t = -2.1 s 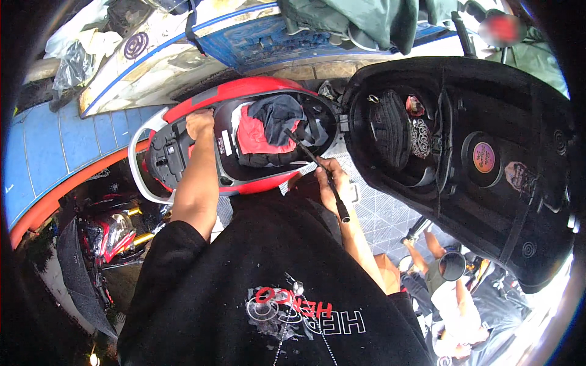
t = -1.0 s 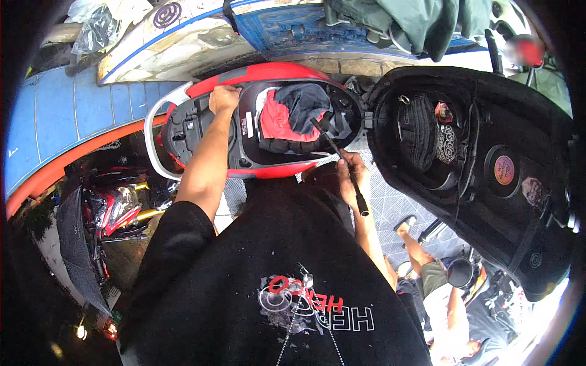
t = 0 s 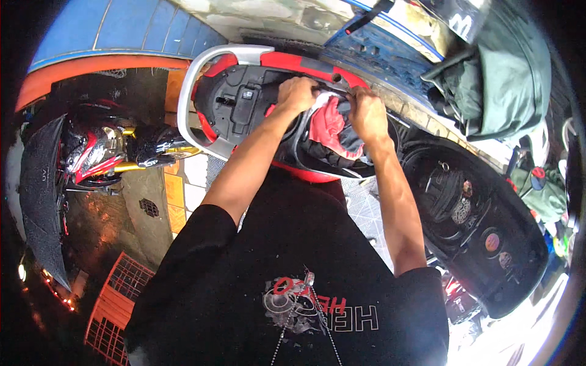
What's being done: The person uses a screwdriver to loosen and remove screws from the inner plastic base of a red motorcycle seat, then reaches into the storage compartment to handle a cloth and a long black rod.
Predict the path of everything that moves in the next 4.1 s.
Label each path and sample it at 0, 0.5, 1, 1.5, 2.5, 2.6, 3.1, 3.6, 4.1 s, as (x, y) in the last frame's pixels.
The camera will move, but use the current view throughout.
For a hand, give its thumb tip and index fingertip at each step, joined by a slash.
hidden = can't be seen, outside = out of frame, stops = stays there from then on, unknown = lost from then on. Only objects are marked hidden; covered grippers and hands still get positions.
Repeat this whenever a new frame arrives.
black Y-shaped socket wrench: (351, 93) (344, 96) (346, 90) (343, 89) (344, 78) (340, 69) (353, 77) (350, 83) (356, 91)
left hand: (321, 94)/(316, 87) (326, 94)/(318, 94) (326, 93)/(324, 93) (329, 94)/(316, 93) (340, 83)/(334, 80) (341, 81)/(333, 77) (346, 82)/(338, 79) (349, 90)/(343, 88) (351, 90)/(343, 88)
right hand: (353, 101)/(356, 97) (347, 100)/(341, 92) (347, 100)/(337, 90) (345, 95)/(339, 87) (343, 80)/(352, 82) (343, 88)/(339, 78) (345, 79)/(354, 73) (359, 88)/(345, 75) (349, 85)/(363, 88)

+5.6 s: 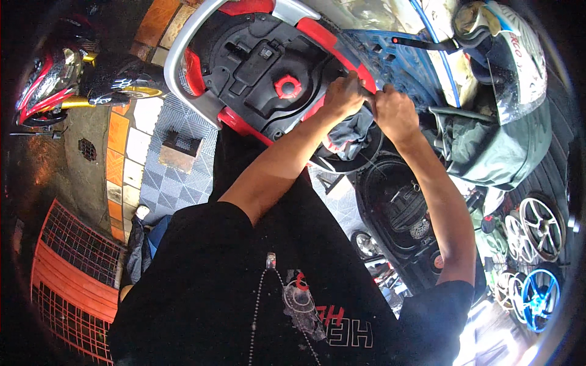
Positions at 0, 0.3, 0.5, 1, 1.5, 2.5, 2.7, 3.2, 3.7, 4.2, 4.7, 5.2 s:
black Y-shaped socket wrench: (374, 97) (378, 98) (378, 95) (377, 90) (377, 87) (376, 87) (372, 87) (370, 84) (377, 95) (370, 86) (374, 79) (361, 87)
left hand: (369, 85)/(356, 82) (374, 88)/(361, 88) (373, 84)/(362, 83) (368, 81)/(358, 82) (367, 81)/(358, 79) (370, 85)/(360, 80) (366, 82)/(356, 79) (361, 78)/(353, 77) (365, 86)/(356, 82) (362, 80)/(352, 77) (323, 71)/(322, 48) (327, 78)/(331, 54)
right hand: (373, 96)/(381, 97) (381, 96)/(386, 93) (379, 103)/(388, 94) (383, 96)/(389, 89) (382, 85)/(388, 89) (373, 86)/(380, 93) (377, 90)/(381, 84) (372, 80)/(379, 95) (377, 101)/(385, 101) (381, 93)/(380, 77) (368, 93)/(367, 85) (354, 92)/(357, 92)

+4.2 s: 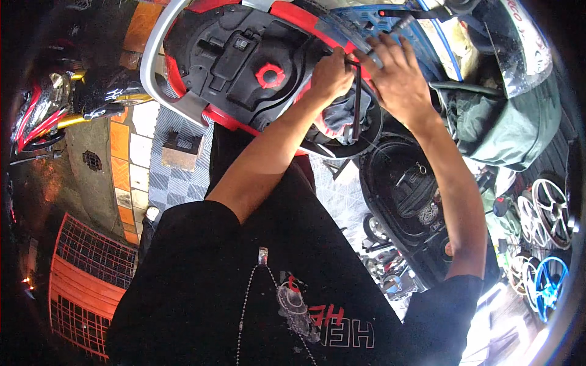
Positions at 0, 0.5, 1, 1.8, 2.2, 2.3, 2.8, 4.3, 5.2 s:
black Y-shaped socket wrench: (359, 64) (363, 56) (349, 66) (349, 66) (348, 65) (355, 68) (336, 200) (280, 193) (265, 154)
left hand: (352, 59)/(341, 57) (307, 54)/(302, 30) (313, 61)/(314, 35) (315, 61)/(321, 37) (315, 48)/(319, 32) (310, 37)/(318, 30) (267, 141)/(267, 128) (257, 144)/(265, 141) (258, 131)/(277, 133)
right hand: (369, 69)/(367, 53) (357, 72)/(356, 64) (341, 72)/(345, 72) (340, 70)/(347, 68) (345, 69)/(347, 71) (350, 72)/(351, 74) (335, 191)/(329, 198) (279, 200)/(282, 197) (256, 157)/(260, 152)

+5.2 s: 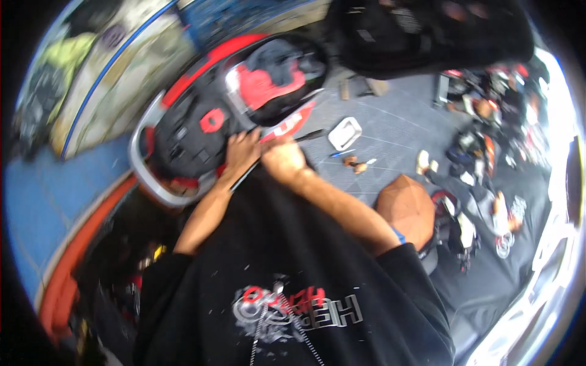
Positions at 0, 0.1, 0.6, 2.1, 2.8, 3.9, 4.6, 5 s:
black Y-shaped socket wrench: (273, 151) (267, 152) (259, 141) (255, 138) (242, 130) (273, 134) (266, 125) (280, 130)
left hand: (259, 146)/(268, 133) (259, 149)/(269, 135) (254, 143)/(249, 138) (257, 138)/(250, 133) (258, 135)/(251, 130) (275, 137)/(268, 130) (287, 123)/(283, 126) (286, 131)/(284, 130)
right hand: (271, 159)/(270, 154) (265, 162)/(266, 155) (256, 155)/(259, 149) (250, 147)/(251, 140) (239, 147)/(235, 140) (275, 144)/(273, 139) (279, 145)/(261, 142) (277, 140)/(282, 135)

